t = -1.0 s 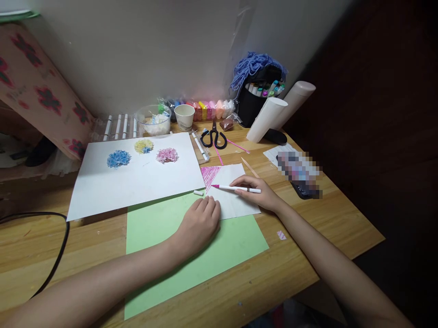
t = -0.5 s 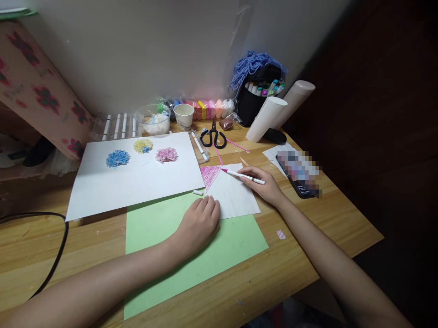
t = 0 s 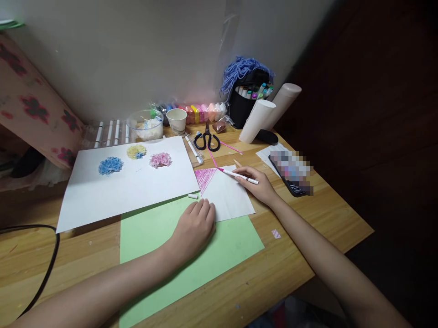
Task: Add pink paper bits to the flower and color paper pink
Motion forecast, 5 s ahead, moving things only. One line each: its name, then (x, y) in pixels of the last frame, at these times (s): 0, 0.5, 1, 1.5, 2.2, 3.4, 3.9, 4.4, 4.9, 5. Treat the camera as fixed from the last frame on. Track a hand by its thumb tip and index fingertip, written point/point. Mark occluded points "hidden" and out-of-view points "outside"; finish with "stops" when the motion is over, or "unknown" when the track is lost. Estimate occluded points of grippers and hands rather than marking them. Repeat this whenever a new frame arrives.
white marker with pink tip: (239, 176) (230, 189) (234, 182) (236, 185) (230, 194) (237, 185) (238, 180) (241, 174) (239, 180) (240, 178)
right hand: (237, 178)/(233, 173) (230, 191)/(225, 186) (232, 185)/(228, 180) (234, 186)/(230, 183) (229, 197)/(223, 193) (235, 187)/(231, 182) (236, 182)/(233, 177) (239, 177)/(236, 172) (238, 181)/(234, 176) (239, 180)/(234, 175)

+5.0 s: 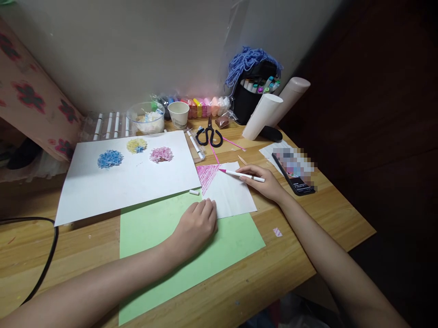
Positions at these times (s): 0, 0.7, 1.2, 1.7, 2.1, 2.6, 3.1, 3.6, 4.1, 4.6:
white marker with pink tip: (242, 175) (243, 172) (237, 172) (238, 172) (239, 187) (230, 198) (239, 183) (247, 173) (241, 183) (244, 176)
right hand: (241, 177)/(237, 172) (241, 174)/(237, 170) (235, 174)/(231, 170) (236, 173)/(233, 169) (237, 187)/(232, 184) (229, 200)/(223, 198) (238, 185)/(233, 182) (245, 173)/(242, 170) (240, 183)/(236, 180) (242, 177)/(238, 174)

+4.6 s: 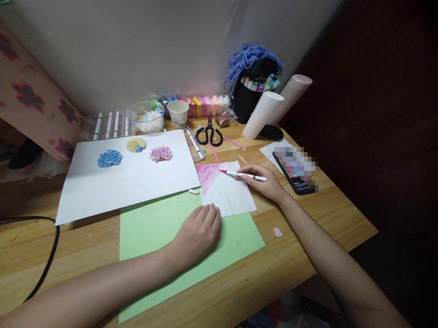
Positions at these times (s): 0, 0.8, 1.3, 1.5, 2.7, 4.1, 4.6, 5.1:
white marker with pink tip: (244, 175) (242, 177) (232, 200) (229, 204) (247, 176) (238, 161) (267, 181) (263, 185)
small white paper with pink hatching: (227, 190) (227, 190) (227, 190) (227, 190) (227, 190) (232, 198) stops
left hand: (215, 220)/(219, 210) (211, 222)/(219, 204) (208, 217)/(215, 212) (215, 221)/(216, 214) (217, 222)/(218, 214) (224, 229)/(230, 209) (226, 210)/(231, 190) (229, 190)/(231, 175)
right hand: (241, 176)/(238, 173) (241, 178)/(234, 175) (223, 201)/(221, 196) (222, 206)/(219, 202) (238, 174)/(237, 172) (227, 175)/(238, 169) (260, 176)/(252, 175) (249, 180)/(251, 179)

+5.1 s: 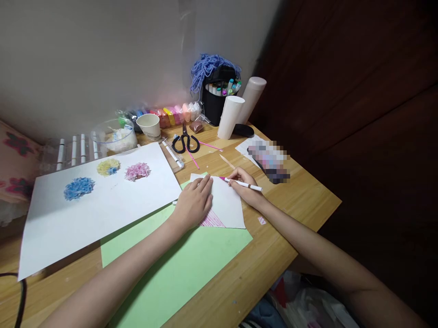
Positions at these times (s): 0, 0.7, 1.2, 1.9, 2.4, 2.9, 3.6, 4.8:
white marker with pink tip: (242, 184) (241, 185) (245, 193) (247, 201) (248, 211) (236, 183) (213, 180) (214, 181)
left hand: (212, 195)/(212, 180) (212, 196)/(220, 182) (213, 196)/(219, 183) (213, 196)/(220, 183) (212, 196)/(220, 182) (213, 236)/(217, 211) (205, 231)/(208, 207) (205, 232)/(207, 208)
right hand: (229, 181)/(230, 180) (229, 184)/(232, 183) (232, 191)/(234, 191) (234, 206)/(237, 206) (235, 220)/(238, 219) (225, 183)/(219, 181) (204, 180)/(201, 178) (209, 183)/(202, 181)

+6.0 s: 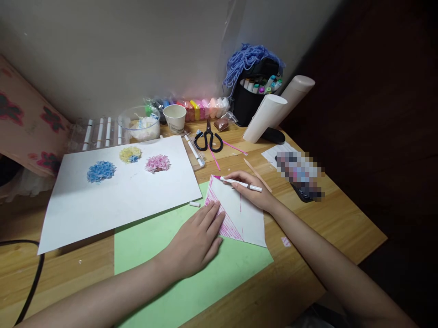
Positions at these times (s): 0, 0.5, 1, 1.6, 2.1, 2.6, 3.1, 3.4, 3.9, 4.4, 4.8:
white marker with pink tip: (237, 183) (240, 183) (240, 192) (242, 188) (244, 182) (243, 196) (240, 191) (241, 186) (241, 187) (240, 187) (240, 194)
right hand: (232, 183)/(225, 179) (233, 183)/(227, 180) (233, 191)/(227, 190) (234, 187)/(229, 186) (236, 181)/(232, 178) (236, 197)/(229, 195) (234, 192)/(228, 189) (235, 186)/(230, 184) (234, 186)/(229, 184) (234, 186)/(229, 184) (235, 195)/(229, 191)

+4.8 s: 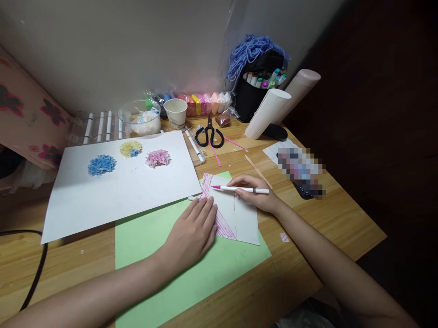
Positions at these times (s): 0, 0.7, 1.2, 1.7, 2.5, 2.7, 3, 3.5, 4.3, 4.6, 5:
white marker with pink tip: (240, 190) (241, 182) (237, 190) (244, 180) (235, 190) (237, 185) (241, 180) (236, 192) (240, 189) (238, 193) (241, 181)
right hand: (235, 190)/(229, 186) (234, 182)/(231, 180) (232, 192)/(227, 188) (237, 180)/(233, 176) (233, 192)/(227, 189) (234, 186)/(229, 183) (237, 180)/(232, 177) (234, 192)/(228, 191) (237, 189)/(232, 187) (235, 193)/(229, 192) (237, 180)/(234, 179)

